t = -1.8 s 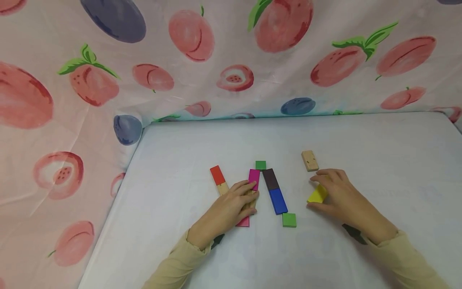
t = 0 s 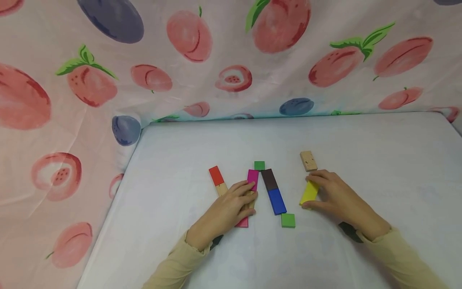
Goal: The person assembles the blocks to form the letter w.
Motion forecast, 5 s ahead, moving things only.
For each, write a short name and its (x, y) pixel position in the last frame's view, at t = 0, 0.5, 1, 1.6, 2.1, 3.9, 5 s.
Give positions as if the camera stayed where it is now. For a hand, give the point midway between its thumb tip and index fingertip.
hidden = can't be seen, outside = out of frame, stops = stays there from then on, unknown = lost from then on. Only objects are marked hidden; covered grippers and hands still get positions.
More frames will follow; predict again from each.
yellow rectangular block: (310, 193) (306, 194) (301, 196) stops
right hand: (305, 193) (301, 192) (297, 195) (294, 197) (294, 198) (296, 193) (301, 168)

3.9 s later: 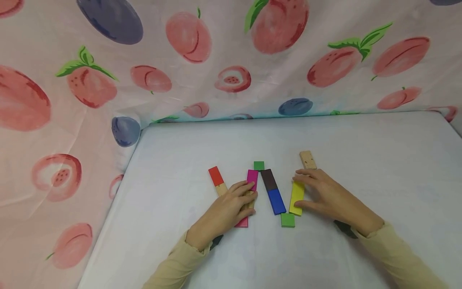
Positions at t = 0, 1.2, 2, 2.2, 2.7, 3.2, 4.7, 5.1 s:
plain wooden block with dots: (308, 161) (308, 161) (307, 161) (307, 161) (306, 161) (307, 162) (304, 166) (302, 168)
right hand: (295, 192) (301, 167) (304, 161) (305, 160) (305, 158) (306, 160) (303, 165) (300, 167)

